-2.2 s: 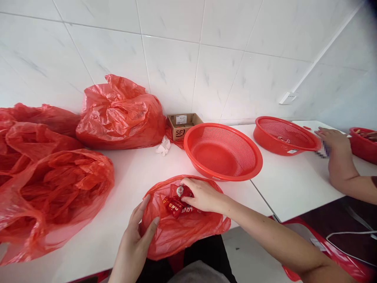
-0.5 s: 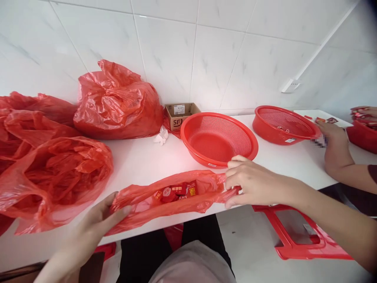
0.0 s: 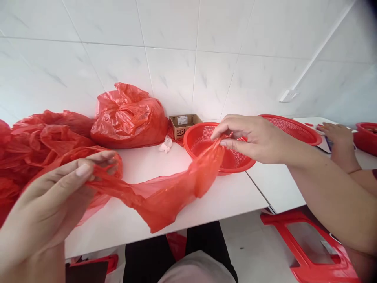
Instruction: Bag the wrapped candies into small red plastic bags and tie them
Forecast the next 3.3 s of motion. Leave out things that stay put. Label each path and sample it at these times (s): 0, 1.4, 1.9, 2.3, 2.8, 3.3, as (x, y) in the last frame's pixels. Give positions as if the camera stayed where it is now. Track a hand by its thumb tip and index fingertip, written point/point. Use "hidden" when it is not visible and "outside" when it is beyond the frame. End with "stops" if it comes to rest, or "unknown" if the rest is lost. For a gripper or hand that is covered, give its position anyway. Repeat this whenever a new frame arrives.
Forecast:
small red plastic bag: (165, 198) (167, 191) (171, 170) (172, 202) (170, 196) (170, 192)
right hand: (223, 142)/(213, 143) (161, 160)/(153, 154) (191, 143)/(192, 149) (158, 161)/(158, 165) (168, 163)/(168, 158) (170, 181)/(164, 169)

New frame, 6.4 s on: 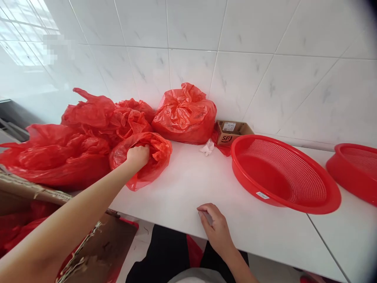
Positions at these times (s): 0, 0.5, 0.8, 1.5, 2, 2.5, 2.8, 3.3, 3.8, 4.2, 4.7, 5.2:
small red plastic bag: hidden (134, 126) (183, 106) (219, 192) (208, 200) (212, 202) (211, 205) (220, 210) (227, 212) (229, 205) (230, 207) (227, 224)
red plastic colander basket: (357, 171) (357, 171) (357, 171) (357, 171) (357, 171) (357, 171) (357, 171) (357, 171) (357, 171) (357, 171) (357, 171) (312, 156)
open red sack of empty bags: (141, 159) (141, 159) (169, 167) (144, 168) stops
left hand: (155, 152)/(152, 153) (131, 120)/(128, 124) (165, 105)/(166, 106) (197, 183)/(188, 188) (190, 188)/(183, 186) (197, 195)/(195, 179) (208, 214)/(212, 213) (199, 223)/(203, 226) (193, 215)/(190, 217) (200, 197)/(201, 189) (200, 194)/(200, 187) (199, 193)/(195, 189)
right hand: (202, 212)/(198, 212) (192, 192)/(187, 186) (157, 190)/(155, 175) (239, 190)/(234, 190) (248, 216)/(238, 207) (227, 217)/(227, 192) (229, 211)/(228, 196) (246, 206)/(242, 192) (247, 229)/(236, 210) (251, 227)/(239, 221) (283, 184)/(271, 176) (316, 168)/(312, 163)

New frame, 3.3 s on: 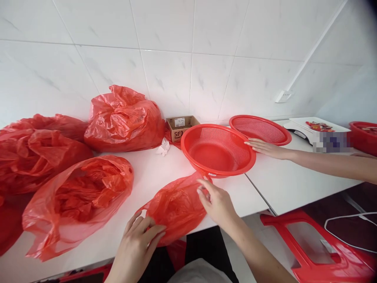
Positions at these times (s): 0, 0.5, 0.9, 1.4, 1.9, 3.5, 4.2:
small red plastic bag: (178, 206) (186, 205) (189, 196) (189, 198) (186, 216) (182, 204) (184, 204)
red plastic colander basket: (260, 130) (260, 130) (260, 130) (260, 130) (233, 133) (225, 151) (225, 151)
left hand: (160, 230)/(165, 230) (150, 227)/(150, 230) (160, 203)/(161, 194) (156, 201)/(159, 192) (153, 201)/(152, 197) (160, 204)/(154, 186) (163, 200)/(156, 187)
right hand: (198, 191)/(195, 180) (205, 210)/(196, 198) (208, 207)/(200, 206) (216, 162)/(209, 158) (239, 140)/(237, 137) unknown

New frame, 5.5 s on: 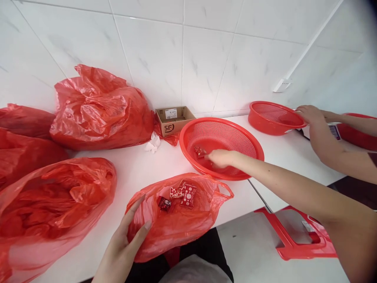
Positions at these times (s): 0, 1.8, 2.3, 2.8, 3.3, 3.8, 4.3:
small red plastic bag: (176, 214) hidden (170, 221) (163, 202) (155, 197) (127, 227) (122, 237)
red plastic colander basket: (221, 149) (255, 152) (282, 155) stops
right hand: (209, 160)/(207, 157) (255, 177)/(261, 172) (222, 203)/(220, 191) (235, 143)/(238, 131) (175, 139)/(170, 129) (158, 171)/(153, 160) (149, 198)/(142, 185)

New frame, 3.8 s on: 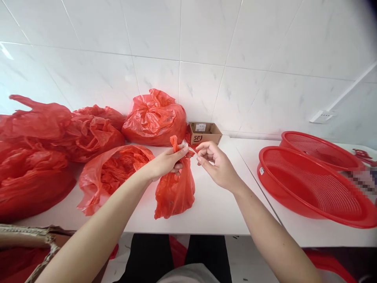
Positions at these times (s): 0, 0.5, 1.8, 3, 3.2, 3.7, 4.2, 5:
small red plastic bag: (175, 189) (179, 187) (190, 187) (191, 192) (192, 188) (191, 192) (191, 195) (190, 195)
left hand: (192, 146)/(192, 157) (194, 161)/(193, 171) (185, 175)/(188, 171) (183, 181)/(185, 180) (183, 183)/(188, 184) (184, 174)/(194, 177) (194, 179)/(195, 186) (192, 186)/(190, 183)
right hand: (199, 159)/(197, 152) (198, 168)/(197, 159) (199, 169)/(200, 168) (199, 174)/(197, 175) (209, 169)/(205, 169) (203, 162)/(198, 160) (192, 167)/(189, 161) (197, 188)/(192, 176)

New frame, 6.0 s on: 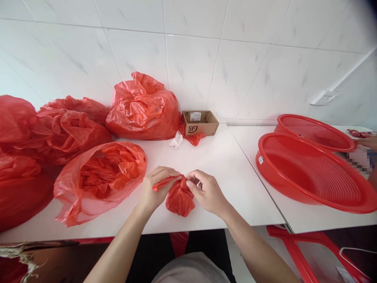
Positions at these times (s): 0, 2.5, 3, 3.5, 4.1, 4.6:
small red plastic bag: hidden hidden (109, 170) (52, 125) (163, 181) (174, 185)
open red sack of empty bags: (100, 179) (100, 179) (101, 204) (93, 176) (67, 186) (67, 186)
left hand: (176, 177)/(178, 176) (135, 166)/(133, 157) (96, 156)/(92, 161) outside (99, 124)/(116, 140) (150, 166)/(149, 182)
right hand: (189, 183)/(187, 184) (186, 194)/(184, 192) (132, 181)/(134, 163) (131, 168)/(130, 159) (193, 176)/(191, 158) (184, 191)/(183, 182)

